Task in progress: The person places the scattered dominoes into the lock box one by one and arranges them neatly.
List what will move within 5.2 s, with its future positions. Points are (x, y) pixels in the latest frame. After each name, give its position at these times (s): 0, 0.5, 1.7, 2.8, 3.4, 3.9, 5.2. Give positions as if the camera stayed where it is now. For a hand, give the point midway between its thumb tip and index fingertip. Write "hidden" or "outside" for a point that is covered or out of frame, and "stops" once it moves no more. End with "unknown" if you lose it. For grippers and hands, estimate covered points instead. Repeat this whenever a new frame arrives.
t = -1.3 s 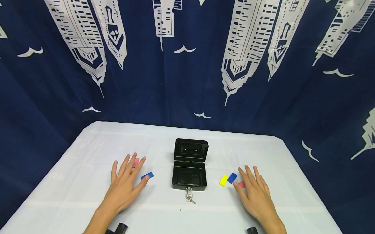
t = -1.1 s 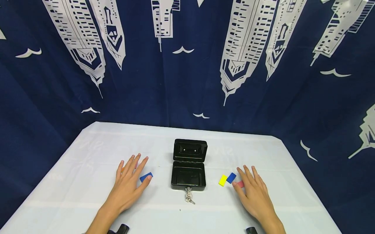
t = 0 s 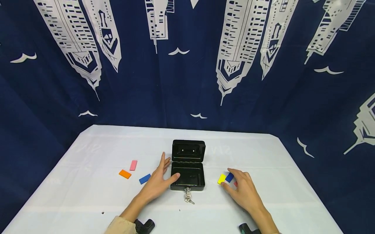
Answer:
yellow domino: (221, 179) (222, 179) (221, 178) (221, 176) (218, 169) (212, 163) (191, 164)
left hand: (175, 163) (182, 166) (180, 171) stops
right hand: (229, 176) (224, 179) (223, 180) (223, 179) (220, 170) (215, 164) (194, 165)

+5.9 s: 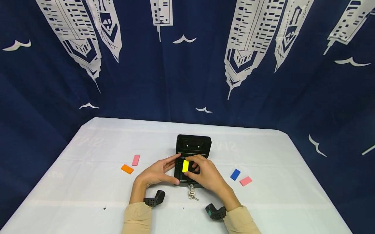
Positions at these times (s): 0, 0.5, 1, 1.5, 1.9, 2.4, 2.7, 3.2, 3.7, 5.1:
yellow domino: (186, 166) (181, 167) (179, 170) stops
right hand: (189, 167) (184, 167) (182, 170) (182, 172) (181, 172) (182, 172) (183, 171) (185, 171) (191, 168) (221, 158)

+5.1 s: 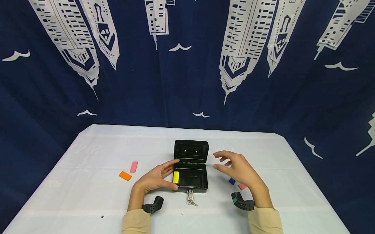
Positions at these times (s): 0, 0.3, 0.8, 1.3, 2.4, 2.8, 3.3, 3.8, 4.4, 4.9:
pink domino: (243, 187) (243, 187) (243, 187) (243, 187) (243, 187) (245, 182) (244, 179) (241, 173) (236, 168) (230, 165)
right hand: (218, 162) (224, 161) (230, 162) (233, 167) (245, 182) (248, 184) (247, 180) (243, 175) (238, 169) (233, 166)

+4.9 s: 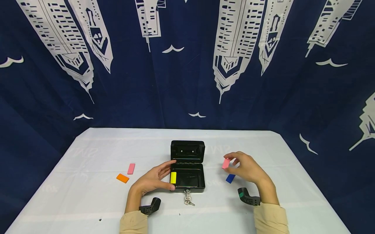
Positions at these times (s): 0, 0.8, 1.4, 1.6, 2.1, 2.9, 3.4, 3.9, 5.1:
pink domino: (226, 164) (214, 163) (204, 164) (202, 165) (195, 168) (185, 171) (180, 173) (179, 176) (177, 178)
right hand: (229, 164) (218, 163) (209, 165) (206, 166) (199, 168) (189, 172) (183, 173) (183, 176) (182, 179)

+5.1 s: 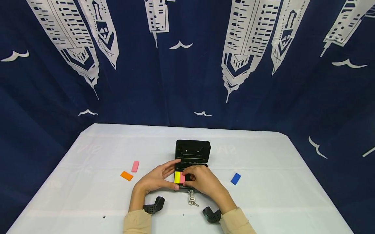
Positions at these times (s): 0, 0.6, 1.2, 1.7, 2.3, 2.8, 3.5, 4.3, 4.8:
right hand: (187, 179) (187, 178) (187, 177) (187, 177) (187, 177) (189, 176) (196, 172) (212, 166) (223, 167)

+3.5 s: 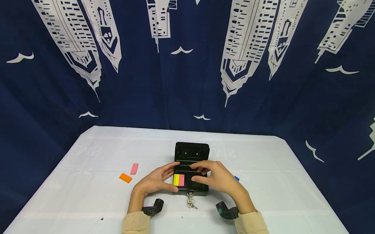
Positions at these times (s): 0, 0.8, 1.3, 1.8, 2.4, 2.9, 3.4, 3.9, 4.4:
right hand: (195, 173) (211, 168) (222, 169) (229, 172) (234, 176) (237, 181) (238, 183) (236, 181) (233, 177)

